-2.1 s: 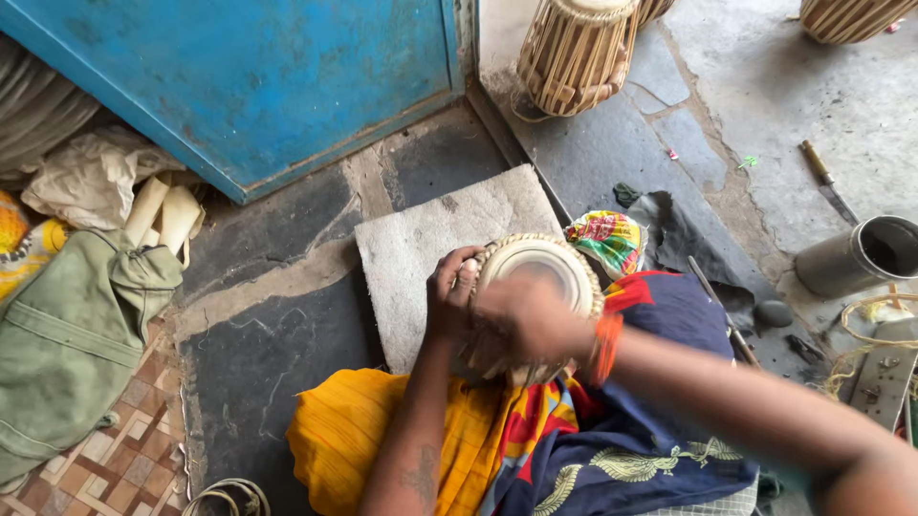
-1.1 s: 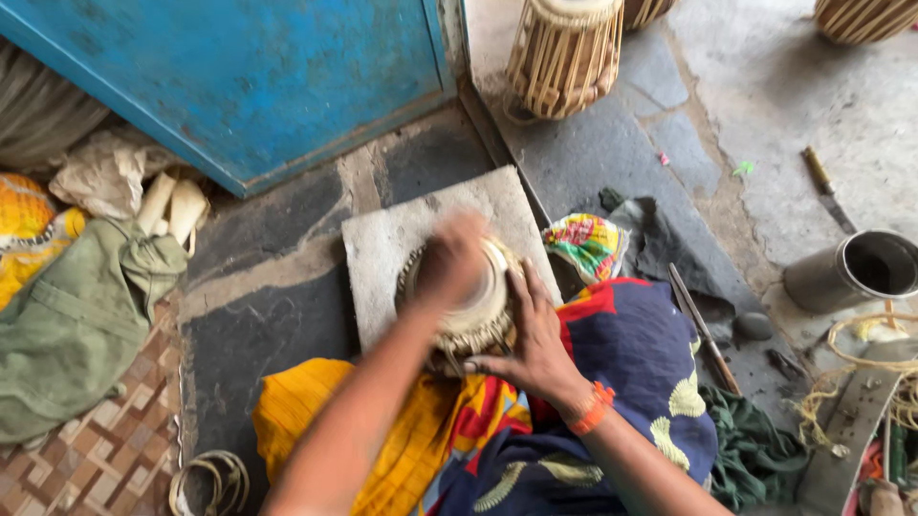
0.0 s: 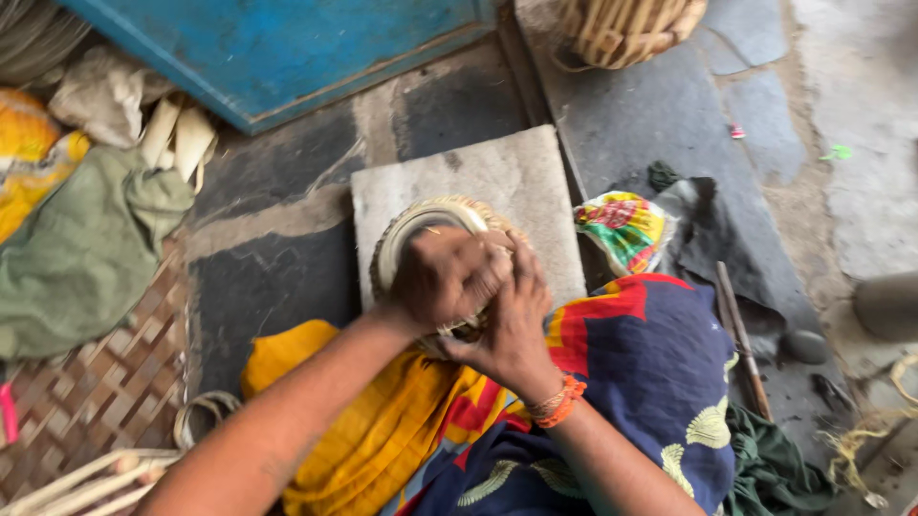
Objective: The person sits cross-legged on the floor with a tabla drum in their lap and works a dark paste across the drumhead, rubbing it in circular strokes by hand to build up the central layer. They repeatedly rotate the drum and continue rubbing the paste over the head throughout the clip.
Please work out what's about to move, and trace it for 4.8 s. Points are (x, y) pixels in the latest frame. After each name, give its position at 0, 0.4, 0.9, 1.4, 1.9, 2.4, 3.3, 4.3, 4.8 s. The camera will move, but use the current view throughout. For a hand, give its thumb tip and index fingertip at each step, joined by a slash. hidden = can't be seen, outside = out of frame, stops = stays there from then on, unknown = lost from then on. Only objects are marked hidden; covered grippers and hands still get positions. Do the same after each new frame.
small tabla drum with braided rim: (442, 267) (443, 281) (440, 279) (443, 280) (450, 284) (447, 283) (445, 283) (450, 283) (455, 284)
left hand: (447, 209)/(448, 192) (427, 201)/(427, 191) (461, 210)/(464, 203) (501, 230)/(496, 213) (485, 209)/(485, 203) (497, 193)/(492, 189) (473, 228)/(470, 212) (473, 227)/(455, 218) (487, 242)/(478, 225)

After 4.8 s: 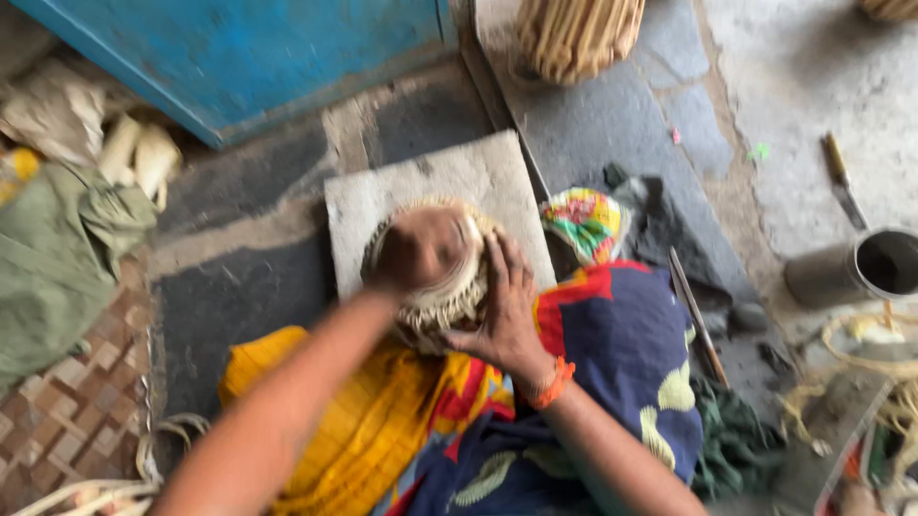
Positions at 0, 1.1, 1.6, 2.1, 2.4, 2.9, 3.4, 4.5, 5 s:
small tabla drum with braided rim: (433, 275) (436, 285) (440, 282) (440, 282) (440, 282) (440, 282) (440, 282) (440, 282) (458, 280)
smooth dark polishing stone: hidden (360, 277) (374, 277) (376, 278) (378, 277) (374, 278) (377, 279) (444, 371) (545, 308)
left hand: (462, 231)/(453, 216) (351, 224)/(357, 232) (367, 216)/(373, 230) (369, 216)/(376, 231) (372, 217)/(376, 231) (373, 217)/(378, 232) (378, 218)/(380, 233) (424, 378)/(403, 291) (484, 377)/(477, 309)
right hand: (435, 334)/(489, 237) (465, 361)/(453, 282) (457, 352)/(446, 280) (474, 334)/(468, 262) (461, 345)/(453, 275) (476, 321)/(468, 235) (471, 303)/(473, 240) (460, 411)/(456, 354) (542, 276)/(546, 282)

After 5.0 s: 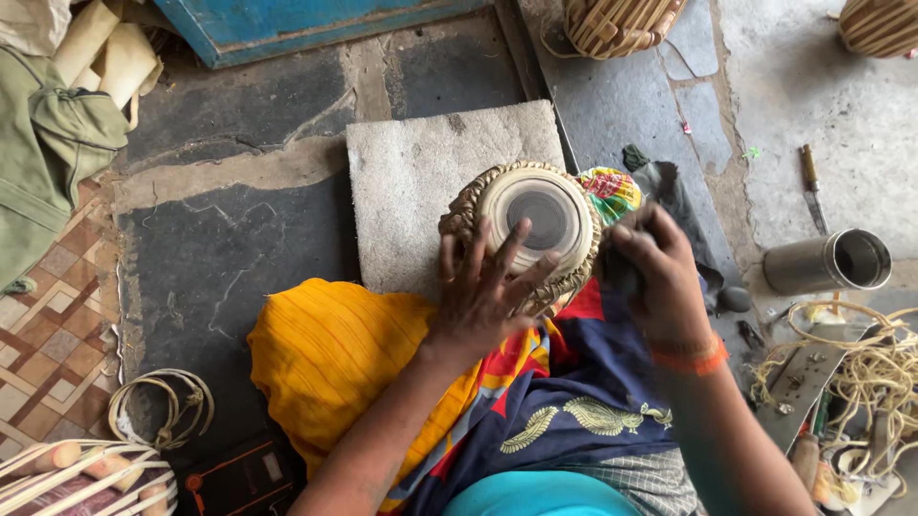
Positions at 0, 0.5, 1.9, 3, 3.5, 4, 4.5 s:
small tabla drum with braided rim: (522, 235) (527, 242) (541, 249) (548, 251) (548, 252) (547, 246) (541, 250)
left hand: (544, 329)/(559, 262) (492, 189)/(484, 164) (511, 182)/(525, 175) (529, 177)/(534, 171) (524, 179)/(532, 172) (517, 180)/(527, 176) (513, 172)/(522, 168)
right hand: (624, 236)/(622, 243) (549, 204)/(561, 192) (540, 292)/(541, 242) (553, 258)/(546, 207) (541, 243)/(539, 201) (530, 292)/(522, 261) (512, 259)/(500, 230)

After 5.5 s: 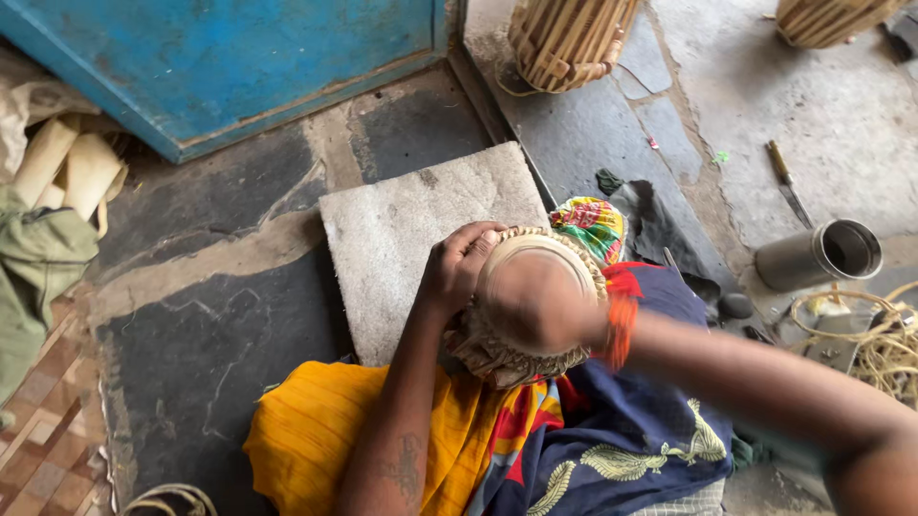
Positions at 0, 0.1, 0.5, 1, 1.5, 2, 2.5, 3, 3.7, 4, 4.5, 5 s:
left hand: (488, 234)/(496, 230) (488, 235)/(498, 231) (487, 233)/(493, 227) (488, 231)/(500, 225) (484, 234)/(493, 225) (483, 239)/(490, 232) (484, 246)/(488, 235) (478, 237)/(481, 228) (503, 251)/(499, 225) stops
right hand: (491, 323)/(473, 281) (490, 361)/(468, 323) (494, 314)/(487, 279) (530, 360)/(529, 331) (503, 279)/(517, 254) (483, 319)/(487, 289) (479, 316)/(478, 289) (515, 282)/(531, 273) (532, 299)/(538, 274) (525, 311)/(540, 279) (509, 343)/(537, 311) (505, 327)/(515, 291)

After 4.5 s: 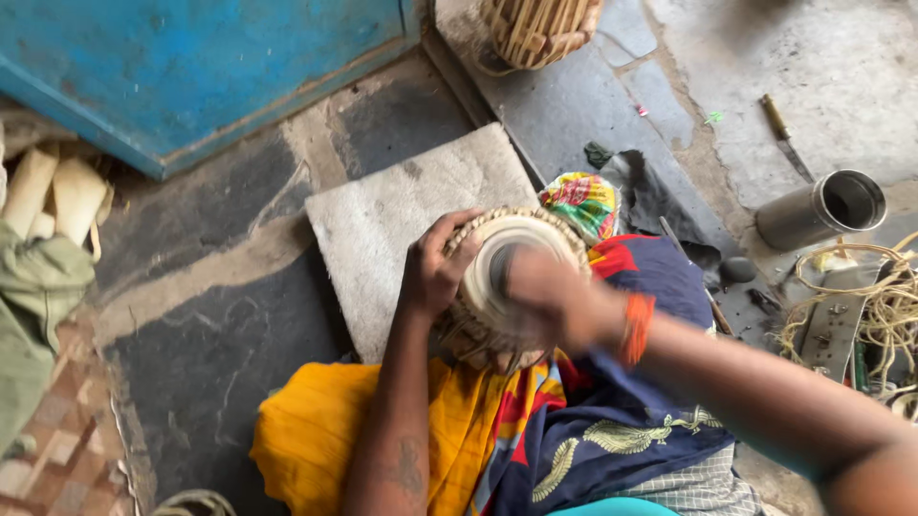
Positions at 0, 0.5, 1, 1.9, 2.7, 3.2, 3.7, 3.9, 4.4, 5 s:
small tabla drum with braided rim: (511, 287) (510, 288) (513, 292) (516, 288) (514, 287) (512, 293) (491, 279) (503, 277) (508, 287) (509, 285)
left hand: (480, 236)/(478, 213) (479, 235)/(476, 215) (478, 231)/(474, 211) (475, 234)/(470, 217) (467, 233)/(469, 219) (465, 228)/(469, 215) (433, 226)/(439, 222) (433, 221)/(416, 239) (468, 225)/(474, 209) (461, 228)/(468, 211)
right hand: (496, 326)/(521, 292) (492, 310)/(499, 273) (525, 259)/(523, 224) (499, 275)/(491, 238) (481, 280)/(461, 252) (485, 260)/(494, 236) (461, 335)/(461, 301) (477, 257)/(487, 229) (496, 272)/(502, 241) (497, 282)/(503, 250)

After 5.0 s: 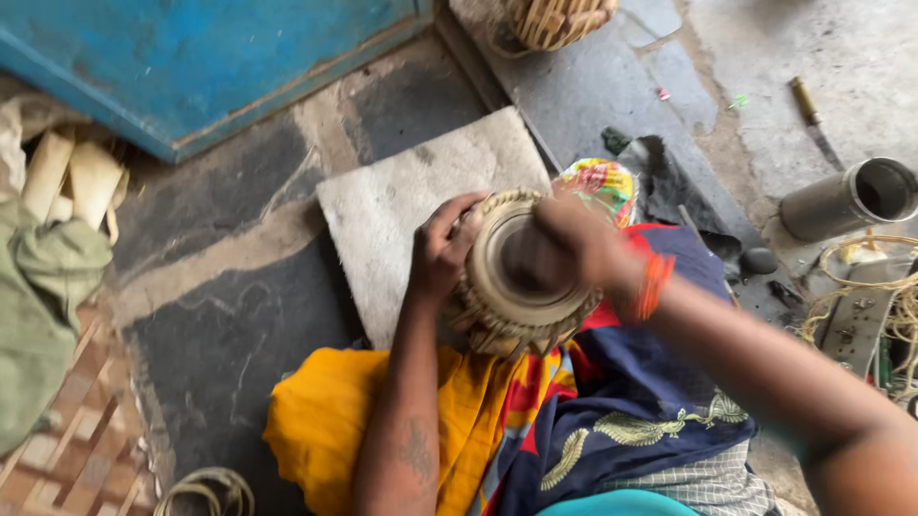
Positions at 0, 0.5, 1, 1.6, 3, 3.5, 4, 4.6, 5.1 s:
left hand: (475, 213)/(482, 195) (458, 213)/(465, 201) (442, 212)/(433, 226) (471, 218)/(478, 195) (472, 212)/(484, 189) (468, 207)/(465, 202) (471, 211)/(472, 208) (469, 220)/(470, 219) (473, 214)/(472, 211)
right hand: (510, 268)/(518, 236) (483, 309)/(475, 285) (490, 243)/(499, 217) (491, 292)/(501, 264) (476, 336)/(487, 301) (487, 247)/(502, 225) (471, 278)/(475, 252) (491, 325)/(477, 295) (527, 296)/(523, 259)

